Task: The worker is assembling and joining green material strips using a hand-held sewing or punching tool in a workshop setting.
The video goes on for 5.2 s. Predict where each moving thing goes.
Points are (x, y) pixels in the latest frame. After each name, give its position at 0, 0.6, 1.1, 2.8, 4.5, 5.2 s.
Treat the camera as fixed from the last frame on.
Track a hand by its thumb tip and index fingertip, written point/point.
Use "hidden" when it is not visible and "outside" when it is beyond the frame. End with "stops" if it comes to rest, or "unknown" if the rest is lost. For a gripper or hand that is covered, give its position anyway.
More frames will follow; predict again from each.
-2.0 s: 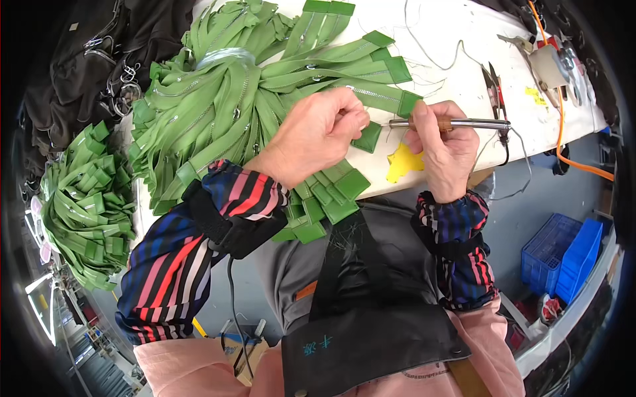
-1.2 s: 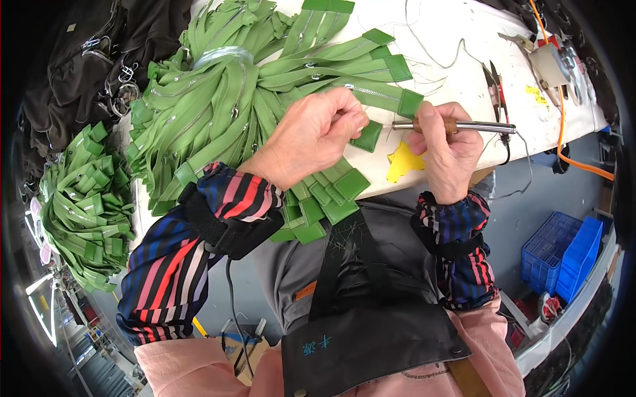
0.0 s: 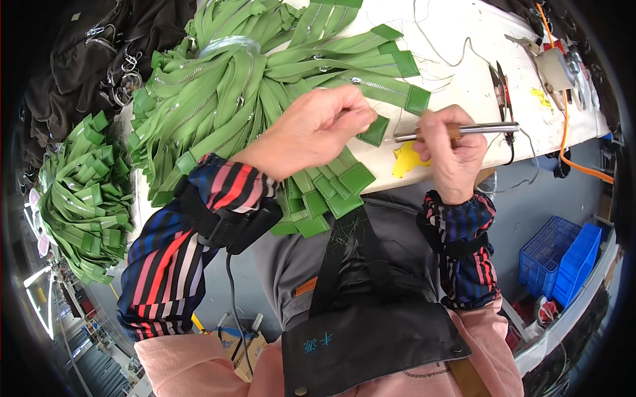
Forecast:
soldering iron with wooden grip: (454, 131) (477, 125) (479, 124) (502, 124) (480, 116) (505, 126)
green zipper with end tab: (372, 129) (363, 115) (358, 121) hidden (382, 144) (382, 144)
green zipper with end tab: (382, 88) (382, 88) (382, 88) (359, 82) (421, 109) (429, 101)
left hand: (365, 116)/(363, 122) (355, 173)/(391, 141) (352, 178)/(375, 147) (419, 120)/(423, 112) (419, 102)/(413, 100) (430, 101)/(423, 91)
right hand: (416, 117)/(419, 127) (469, 104)/(458, 108) (473, 102)/(460, 107) (497, 102)/(484, 104) (452, 98)/(452, 111) (502, 104)/(488, 108)

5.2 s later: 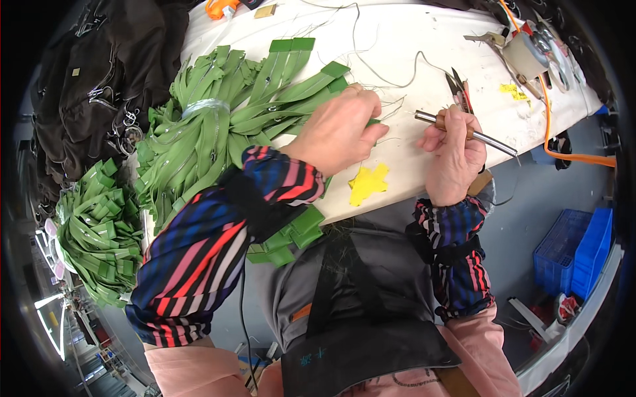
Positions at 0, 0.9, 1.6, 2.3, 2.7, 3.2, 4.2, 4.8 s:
soldering iron with wooden grip: (463, 131) (441, 126) (438, 125) (457, 130) (460, 133) (465, 134) (436, 135) (435, 135)
green zipper with end tab: (372, 127) (368, 144) (368, 146) (358, 139) (345, 141) (361, 146) (369, 147) (370, 148)
left hand: (379, 125)/(372, 116) (376, 116)/(370, 122) (375, 117)/(368, 122) (343, 145)/(354, 120) (320, 149)/(330, 129) (347, 166)/(358, 129) (364, 147)/(359, 146) (363, 145)/(359, 146)
right hand: (454, 108)/(441, 116) (413, 109)/(415, 123) (407, 110)/(409, 123) (437, 106)/(432, 119) (441, 108)/(434, 120) (453, 112)/(443, 118) (404, 126)/(409, 141) (401, 128)/(408, 142)

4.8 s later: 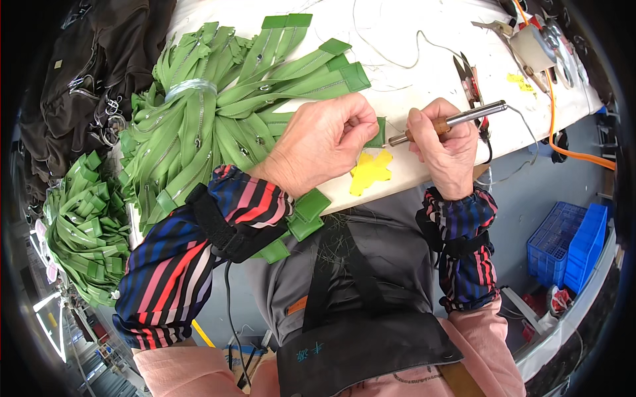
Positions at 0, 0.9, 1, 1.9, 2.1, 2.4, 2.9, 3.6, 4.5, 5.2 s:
soldering iron with wooden grip: (445, 123) (475, 120) (466, 120) (449, 116) (449, 116) (448, 116) (468, 122) (472, 123) (448, 136) (433, 133)
green zipper with end tab: (375, 133) (371, 139) (373, 135) (368, 136) (359, 138) (367, 137) (360, 131) (318, 201) stops
green zipper with end tab: (326, 84) (326, 84) (326, 84) (326, 84) (326, 84) (326, 84) (326, 84) (356, 118) (371, 141) (368, 142)
left hand: (368, 130)/(363, 131) (382, 116)/(372, 110) (380, 110)/(373, 114) (380, 108)/(374, 115) (375, 108)/(369, 115) (378, 108)/(372, 116) (346, 159)/(350, 124) (331, 149)/(341, 111) (354, 147)/(356, 141) (356, 148)/(354, 142)
right hand: (409, 114)/(416, 128) (471, 98)/(456, 100) (443, 96)/(440, 108) (416, 100)/(418, 113) unknown

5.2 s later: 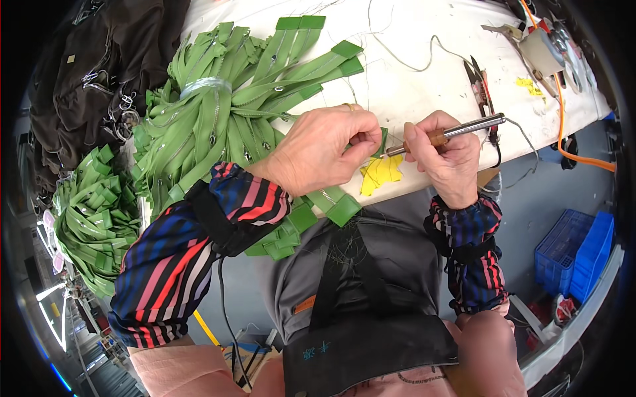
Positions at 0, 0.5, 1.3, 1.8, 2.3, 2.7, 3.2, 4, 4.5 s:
soldering iron with wooden grip: (443, 135) (443, 135) (475, 122) (452, 118) (452, 118) (453, 118) (481, 125) (481, 124) (455, 126)
green zipper with end tab: (380, 142) (380, 142) (376, 144) (373, 143) (374, 143) (352, 142) (349, 130) (285, 131) (376, 150)
left hand: (368, 148)/(365, 143) (367, 147)/(365, 142) (378, 119)/(374, 118) (379, 117)/(372, 122) (378, 117)/(371, 122) (367, 101)/(366, 97) (324, 139)/(328, 126) (383, 140)/(383, 129) (382, 126)/(375, 130)
right hand: (403, 134)/(411, 141) (404, 133)/(412, 141) (457, 97)/(448, 103) (417, 103)/(420, 117) unknown

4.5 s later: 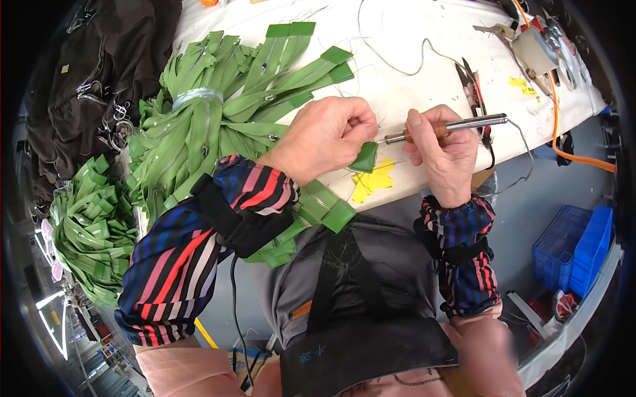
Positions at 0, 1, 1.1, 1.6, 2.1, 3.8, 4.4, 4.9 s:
soldering iron with wooden grip: (444, 128) (437, 126) (448, 127) (466, 127) (452, 148) (463, 137) (466, 133) (463, 130)
green zipper with end tab: (362, 157) (352, 159) (350, 156) (305, 143) (363, 155) (277, 227) hidden hidden
green zipper with end tab: (291, 102) (291, 102) (291, 102) (291, 102) (291, 102) (291, 102) (291, 102) (289, 145)
left hand: (367, 131)/(360, 136) (363, 128)/(358, 130) (361, 122)/(359, 120) (373, 181)/(370, 164) (354, 160)/(351, 158) (293, 207)/(270, 209) (277, 150)/(260, 115) (293, 179)/(285, 130)
right hand: (405, 113)/(408, 127) (401, 113)/(404, 127) (418, 109)/(416, 122) (453, 102)/(440, 112) (423, 129)/(422, 143) (447, 115)/(438, 127) (450, 112)/(441, 122) (450, 109)/(440, 121)

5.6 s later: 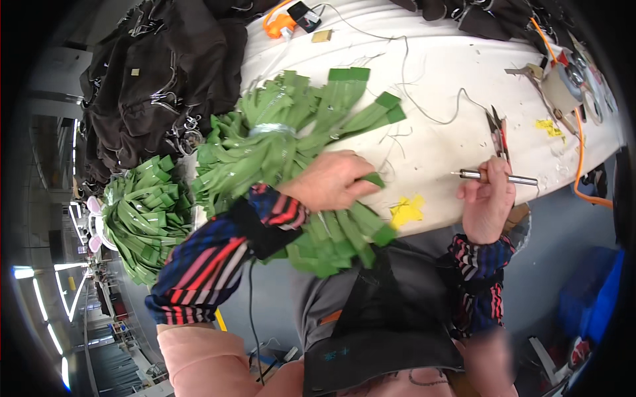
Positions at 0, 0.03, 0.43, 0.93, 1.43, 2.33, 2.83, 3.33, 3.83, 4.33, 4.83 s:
soldering iron with wooden grip: (496, 177) (495, 177) (491, 173) (488, 173) (462, 164) (434, 170) (435, 170) (448, 168) (436, 184) (430, 184) (429, 185)
green zipper with end tab: (372, 180) (373, 180) (364, 175) (365, 191) (374, 198) (374, 192) (362, 189) (350, 185) (376, 190) stops
left hand: (369, 187)/(362, 181) (371, 190)/(364, 184) (354, 207)/(367, 150) (351, 196)/(356, 184) (381, 181)/(382, 175) (380, 164)/(377, 169) unknown
right hand: (496, 157)/(487, 166) (496, 158)/(486, 167) (491, 155)/(482, 164) (485, 157)/(474, 162) (452, 145)/(441, 153) (406, 159)/(410, 170) (406, 158)/(411, 169) (426, 151)/(425, 161) (413, 170)/(415, 183) (400, 176)/(406, 187) (399, 177)/(405, 188)

